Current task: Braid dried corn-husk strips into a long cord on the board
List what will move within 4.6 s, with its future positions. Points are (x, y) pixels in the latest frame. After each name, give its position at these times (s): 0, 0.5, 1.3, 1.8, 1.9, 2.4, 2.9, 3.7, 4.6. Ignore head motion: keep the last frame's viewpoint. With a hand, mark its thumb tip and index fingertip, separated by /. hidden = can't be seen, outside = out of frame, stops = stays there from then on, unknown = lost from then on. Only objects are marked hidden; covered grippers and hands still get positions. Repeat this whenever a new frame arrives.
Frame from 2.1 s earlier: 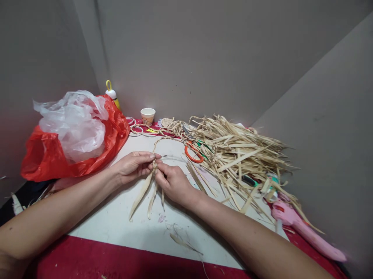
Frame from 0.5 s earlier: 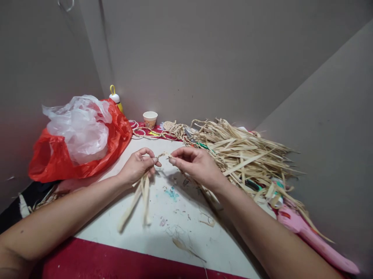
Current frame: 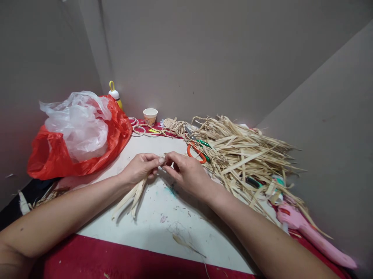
braided corn-husk cord: (161, 163) (161, 157) (166, 169) (166, 167) (167, 167) (165, 166) (166, 166) (173, 164) (173, 145)
left hand: (166, 160)/(163, 166) (163, 155)/(159, 157) (166, 170)/(172, 162) (163, 167)/(164, 166) (164, 165)/(164, 166) (163, 167)/(165, 165) (163, 165)/(169, 163) (168, 170)/(175, 168) (171, 147)/(172, 148)
right hand: (166, 167)/(166, 166) (170, 165)/(166, 166) (171, 171)/(167, 163) (172, 168)/(169, 169) (171, 167)/(166, 168) (167, 168)/(163, 169) (166, 168)/(166, 167) (172, 155)/(175, 158) (175, 137)/(178, 139)

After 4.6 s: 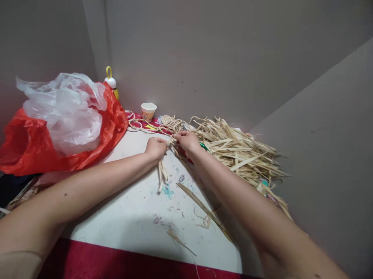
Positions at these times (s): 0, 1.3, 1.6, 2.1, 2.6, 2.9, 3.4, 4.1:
left hand: (168, 146)/(170, 146) (168, 146)/(167, 148) (169, 142)/(162, 144) unknown
right hand: (174, 135)/(176, 137) (181, 122)/(179, 127) (197, 130)/(193, 137) (264, 130)/(255, 131) unknown

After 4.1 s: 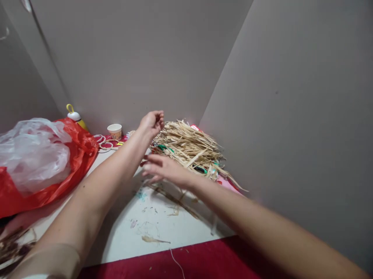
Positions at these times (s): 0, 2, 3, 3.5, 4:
clump of brown corn silk: hidden (114, 200) (36, 241) (59, 233) (59, 233)
left hand: (163, 114)/(164, 113) (130, 79)/(137, 81) (156, 147)/(159, 148) (138, 143)/(138, 145) (129, 160)/(129, 160)
right hand: (144, 167)/(139, 163) (118, 213)/(114, 209) (39, 272)/(44, 243) (189, 160)/(190, 162) (155, 163)/(158, 169)

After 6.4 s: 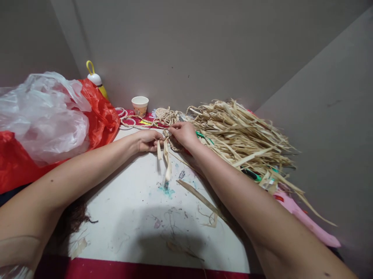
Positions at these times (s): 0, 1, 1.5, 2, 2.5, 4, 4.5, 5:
right hand: (169, 129)/(167, 131) (168, 132)/(167, 131) (167, 130)/(165, 128) (165, 136)/(167, 140) (163, 148)/(168, 150) (165, 144)/(166, 148) stops

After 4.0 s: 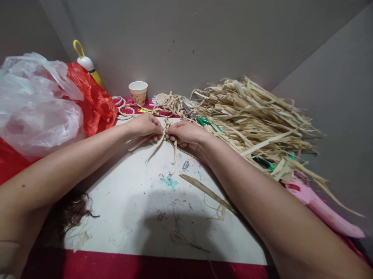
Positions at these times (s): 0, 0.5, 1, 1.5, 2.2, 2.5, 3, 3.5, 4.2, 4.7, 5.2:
left hand: (162, 134)/(164, 135) (165, 134)/(165, 135) (165, 133)/(166, 134) (164, 133)/(165, 133) (164, 132)/(162, 132) (166, 135)/(167, 137) (166, 141)/(165, 142) (164, 128)/(166, 131) (166, 132)/(165, 135) (169, 135)/(165, 136) (170, 135)/(166, 137)
right hand: (166, 133)/(167, 137) (165, 135)/(166, 138) (167, 135)/(166, 137) (166, 132)/(168, 137) (166, 135)/(169, 138) (167, 135)/(169, 138) (167, 134)/(172, 138) (167, 134)/(170, 136) (168, 136)/(175, 139) (170, 138)/(174, 143) (170, 137)/(173, 142)

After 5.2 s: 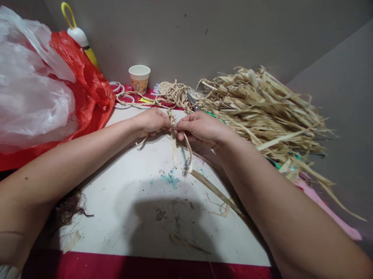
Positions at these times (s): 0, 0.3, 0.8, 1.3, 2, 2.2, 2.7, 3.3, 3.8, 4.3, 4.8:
left hand: (173, 127)/(169, 129) (173, 127)/(163, 124) (170, 123)/(161, 119) (176, 124)/(167, 121) (172, 125)/(163, 121) (174, 125)/(168, 125) (170, 126)/(169, 131) (169, 127)/(167, 131) (172, 141)/(176, 142) (177, 128)/(173, 138) (168, 127)/(172, 128)
right hand: (173, 129)/(177, 135) (169, 134)/(172, 142) (175, 118)/(183, 131) (174, 115)/(179, 122) (184, 112)/(182, 120) (169, 118)/(171, 130) (169, 126)/(178, 127) (170, 128)/(174, 128) (168, 128)/(181, 128) unknown

